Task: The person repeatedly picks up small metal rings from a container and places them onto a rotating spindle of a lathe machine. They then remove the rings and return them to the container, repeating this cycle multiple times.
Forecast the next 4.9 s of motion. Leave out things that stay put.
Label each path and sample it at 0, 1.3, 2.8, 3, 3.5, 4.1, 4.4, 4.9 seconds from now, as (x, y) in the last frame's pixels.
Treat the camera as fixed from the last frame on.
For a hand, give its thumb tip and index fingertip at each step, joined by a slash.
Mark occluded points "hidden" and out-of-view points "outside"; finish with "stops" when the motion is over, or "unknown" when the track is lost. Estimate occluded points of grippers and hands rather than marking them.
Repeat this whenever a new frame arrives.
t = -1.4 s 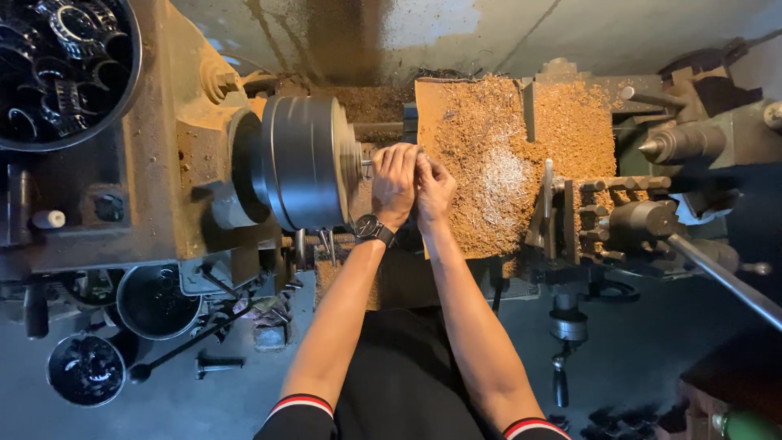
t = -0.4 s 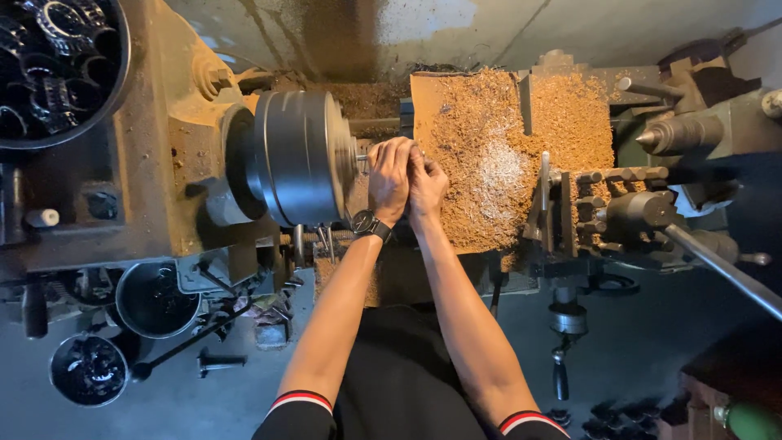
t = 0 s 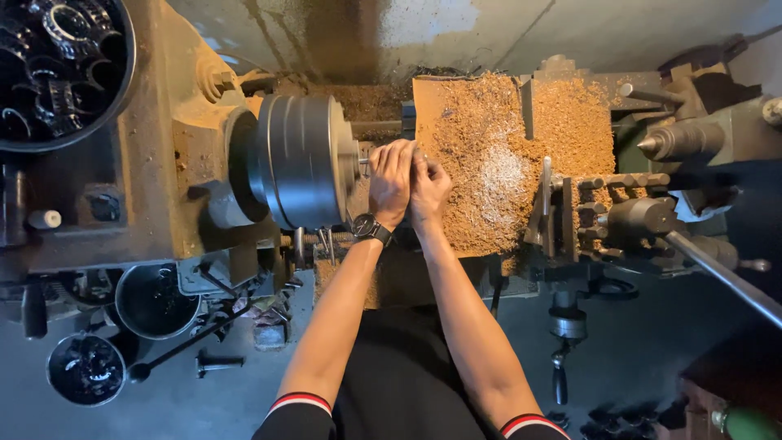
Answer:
small shiny metal ring: (418, 148) hidden (417, 148) (417, 152) (419, 151) (415, 147) (415, 148) (437, 180)

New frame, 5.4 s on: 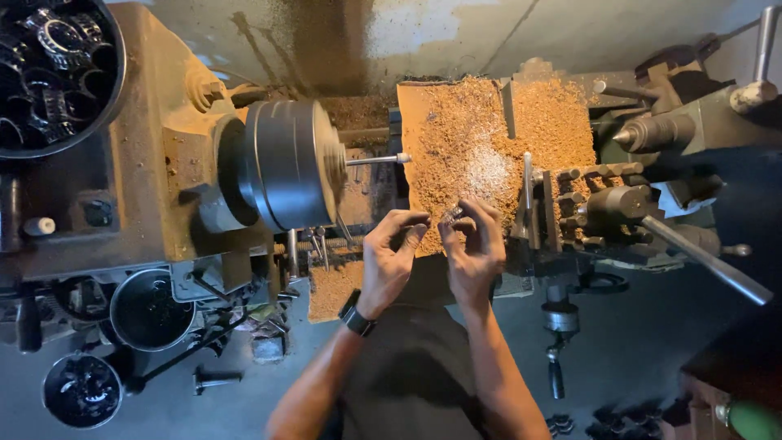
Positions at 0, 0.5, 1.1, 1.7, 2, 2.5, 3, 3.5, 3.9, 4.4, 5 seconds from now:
small shiny metal ring: (455, 215) (440, 224) (429, 177) (408, 147) (410, 149) (410, 148) (408, 146) (406, 140) (407, 141) (406, 142) (411, 150)
left hand: (422, 227)/(424, 215) (426, 232)/(430, 221) (411, 191)/(406, 170) (401, 156)/(400, 140) (402, 151)/(403, 137) (403, 153)/(404, 139) (402, 153)/(403, 138) (402, 151)/(402, 134) (401, 150)/(402, 134) (401, 150)/(399, 130) (402, 151)/(404, 135)
right hand: (445, 223)/(462, 201) (436, 237)/(451, 211) (445, 167)/(430, 169) (407, 151)/(401, 155) (410, 154)/(404, 150) (411, 152)/(404, 151) (410, 152)/(402, 157) (408, 148)/(401, 151) (409, 148)/(400, 153) (406, 147)/(403, 158) (407, 153)/(401, 151)

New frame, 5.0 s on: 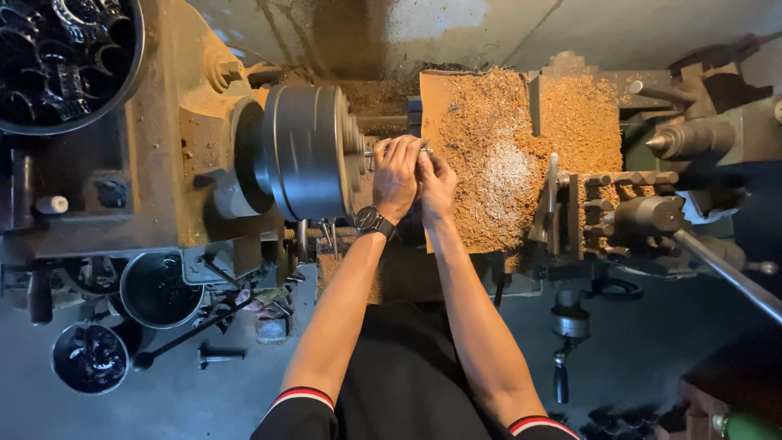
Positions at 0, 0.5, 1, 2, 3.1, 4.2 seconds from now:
small shiny metal ring: (428, 152) (427, 148) (426, 145) (479, 222) (452, 263) (410, 277)
left hand: (419, 153)/(422, 137) (423, 160)/(423, 139) (418, 153)/(420, 134) (432, 241)/(431, 227) (435, 266)/(440, 256) (407, 289)/(403, 281)
right hand: (423, 154)/(417, 151) (427, 151)/(418, 151) (428, 148)/(419, 149) (470, 228)/(484, 208) (449, 274)/(474, 258) (461, 286)/(467, 267)

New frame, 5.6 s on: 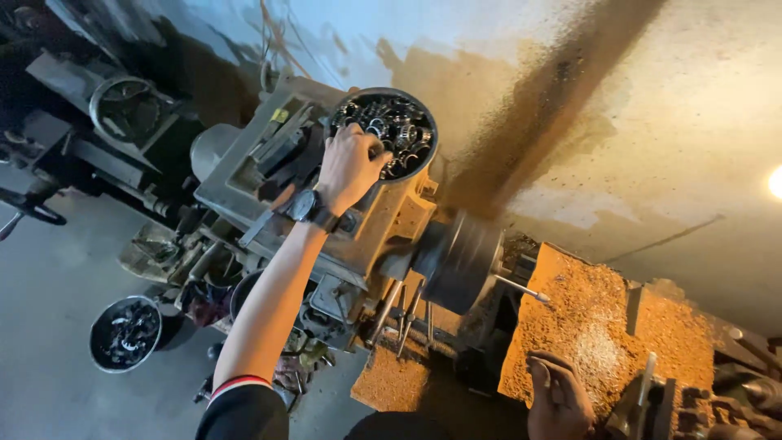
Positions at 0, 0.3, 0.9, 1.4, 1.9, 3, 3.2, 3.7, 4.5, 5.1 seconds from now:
small shiny metal ring: (374, 150) (371, 163) (511, 355) (553, 343) (561, 364) (525, 297) stops
left hand: (388, 153)/(378, 150) (391, 168)/(388, 157) (500, 367)/(499, 333) (530, 344)/(531, 319) (546, 365)/(550, 355) (522, 298)/(528, 285) stops
right hand: (538, 362)/(535, 361) (554, 378)/(548, 375) (540, 388)/(539, 369) (544, 346)/(555, 336) (552, 365)/(583, 363) (520, 304)/(516, 297) (522, 301)/(516, 298) (521, 299)/(511, 301) (524, 299)/(513, 298) (528, 298)/(516, 295)

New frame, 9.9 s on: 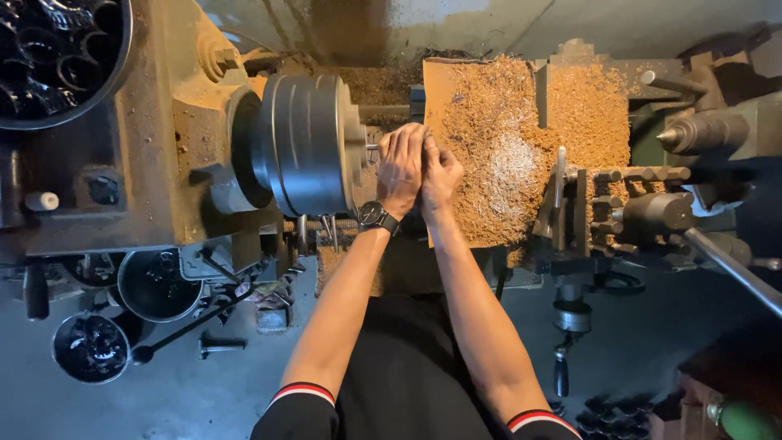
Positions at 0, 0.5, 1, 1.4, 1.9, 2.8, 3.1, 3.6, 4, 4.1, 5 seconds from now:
small shiny metal ring: (428, 134) hidden hidden hidden (467, 216) (448, 218) (453, 207) (422, 142) (423, 139) (424, 140) hidden
left hand: (421, 143)/(422, 124) (423, 141)/(423, 120) (421, 146)/(421, 126) (417, 145)/(418, 125) (434, 227)/(435, 213) (444, 235)/(450, 212) (443, 222)/(445, 198) (419, 159)/(419, 132) (419, 148)/(419, 130) stops
right hand: (430, 139)/(422, 135) (429, 139)/(419, 146) (427, 135)/(417, 151) (429, 133)/(419, 149) (453, 221)/(475, 198) (454, 221)/(451, 203) (459, 206)/(455, 196) (428, 148)/(421, 143) stops

